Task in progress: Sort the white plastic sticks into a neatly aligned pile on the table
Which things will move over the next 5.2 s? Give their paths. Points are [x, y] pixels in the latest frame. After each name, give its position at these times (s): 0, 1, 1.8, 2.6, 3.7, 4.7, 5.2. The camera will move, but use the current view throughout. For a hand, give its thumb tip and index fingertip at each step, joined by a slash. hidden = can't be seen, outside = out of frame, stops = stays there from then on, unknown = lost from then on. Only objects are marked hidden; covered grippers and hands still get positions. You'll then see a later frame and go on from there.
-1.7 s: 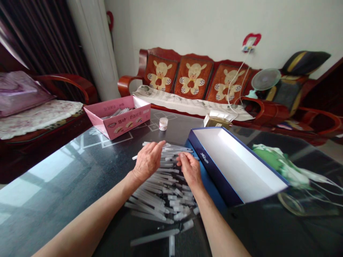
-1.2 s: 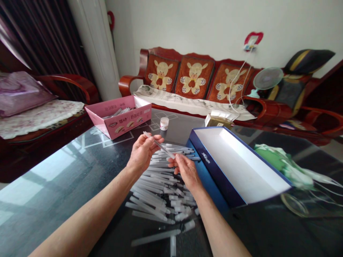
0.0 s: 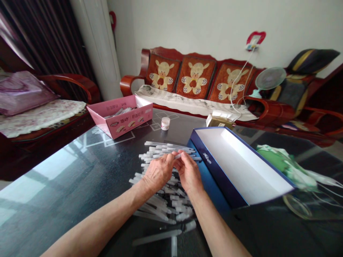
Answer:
white plastic stick: [175, 155] [172, 154] [159, 151] [156, 142] hidden hidden hidden
white plastic stick: hidden hidden hidden hidden hidden [171, 163] [176, 155]
left hand: [175, 163]/[178, 157] [173, 156]/[172, 161] [167, 150]/[168, 152] [146, 137]/[146, 140] [165, 168]/[163, 170] [166, 166]/[166, 163] [172, 159]/[175, 157]
right hand: [182, 152]/[180, 152] [182, 154]/[180, 152] [147, 187]/[144, 189] [182, 151]/[173, 149] [187, 153]/[185, 152] [176, 164]/[174, 163] [180, 154]/[178, 158]

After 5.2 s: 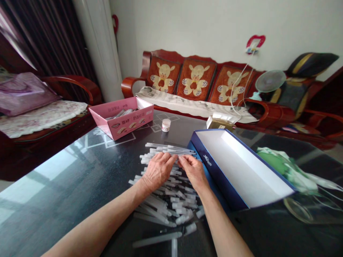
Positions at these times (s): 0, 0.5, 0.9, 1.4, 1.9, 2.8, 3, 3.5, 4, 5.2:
white plastic stick: [176, 157] [174, 158] [174, 158] [174, 158] [175, 157] [175, 156] [175, 156] [175, 156] [173, 156] [150, 144]
left hand: [172, 161]/[176, 159] [173, 162]/[172, 160] [172, 159]/[172, 159] [172, 159]/[171, 157] [173, 159]/[172, 158] [173, 159]/[171, 159] [173, 160]/[172, 159] [172, 159]/[171, 158] [172, 159]/[171, 159] [160, 149]/[165, 146]
right hand: [180, 156]/[179, 160] [178, 160]/[177, 159] [178, 158]/[176, 159] [179, 158]/[177, 157] [180, 157]/[177, 158] [180, 158]/[178, 157] [178, 159]/[177, 159] [179, 157]/[177, 159] [178, 160]/[175, 161] [186, 161]/[183, 160]

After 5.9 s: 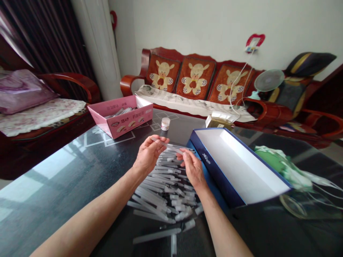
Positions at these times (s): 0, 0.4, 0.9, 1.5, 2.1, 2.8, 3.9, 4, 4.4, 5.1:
white plastic stick: [165, 144] [174, 152] [176, 155] [176, 155] hidden hidden hidden hidden hidden hidden
white plastic stick: hidden hidden hidden hidden hidden hidden [174, 142] [166, 145] [163, 139] [175, 155]
left hand: [163, 140]/[159, 139] [171, 154]/[173, 147] [173, 159]/[172, 160] [177, 156]/[175, 168] [165, 150]/[166, 149] [160, 147]/[158, 154] [165, 148]/[164, 153] [164, 144]/[166, 146] [164, 142]/[168, 141] [175, 161]/[175, 160]
right hand: [184, 153]/[179, 150] [182, 154]/[179, 154] [181, 153]/[176, 154] [194, 149]/[189, 151] [183, 156]/[178, 159] [188, 165]/[185, 164] [187, 153]/[188, 153] [181, 156]/[182, 156] [179, 157]/[177, 158] [181, 154]/[179, 156]

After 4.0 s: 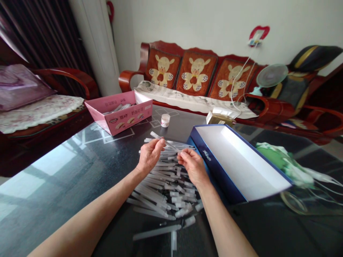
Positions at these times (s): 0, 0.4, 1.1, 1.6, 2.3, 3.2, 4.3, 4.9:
white plastic stick: [166, 142] [163, 135] [176, 152] [160, 144] [176, 152] [176, 152] [176, 154] hidden
left hand: [164, 141]/[166, 142] [164, 139]/[168, 137] [175, 158]/[175, 157] [161, 139]/[160, 140] [174, 157]/[175, 152] [174, 156]/[172, 155] [174, 157]/[171, 157] [174, 161]/[172, 159]
right hand: [181, 153]/[182, 153] [180, 154]/[177, 155] [182, 151]/[179, 153] [174, 156]/[170, 156] [181, 152]/[179, 153] [179, 154]/[177, 153] [180, 153]/[177, 158] [181, 158]/[178, 162]

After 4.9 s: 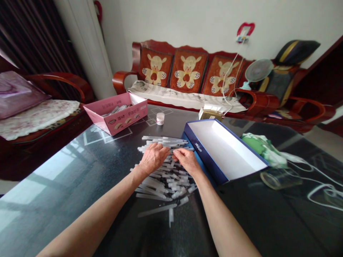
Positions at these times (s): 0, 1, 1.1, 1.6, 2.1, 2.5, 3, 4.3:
right hand: [175, 151]/[172, 154] [177, 154]/[173, 156] [176, 154]/[173, 156] [175, 156]/[175, 149] [176, 155]/[175, 150] [175, 155]/[174, 151] [176, 155]/[174, 155] [182, 154]/[180, 150]

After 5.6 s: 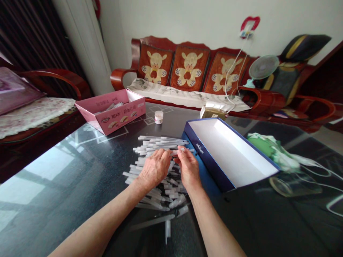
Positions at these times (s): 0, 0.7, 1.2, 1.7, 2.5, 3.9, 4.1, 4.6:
white plastic stick: hidden hidden hidden hidden hidden [188, 148] [182, 147] [171, 155]
left hand: [170, 158]/[172, 155] [173, 158]/[173, 166] [161, 157]/[164, 154] [164, 159]/[163, 159] [156, 147]/[154, 155] [173, 156]/[173, 142] [176, 160]/[181, 149] [166, 158]/[168, 151]
right hand: [179, 150]/[177, 147] [195, 147]/[191, 146] [183, 158]/[178, 153] [178, 161]/[172, 160] [184, 159]/[177, 152] [188, 150]/[201, 137] [180, 150]/[192, 140] [177, 157]/[177, 157]

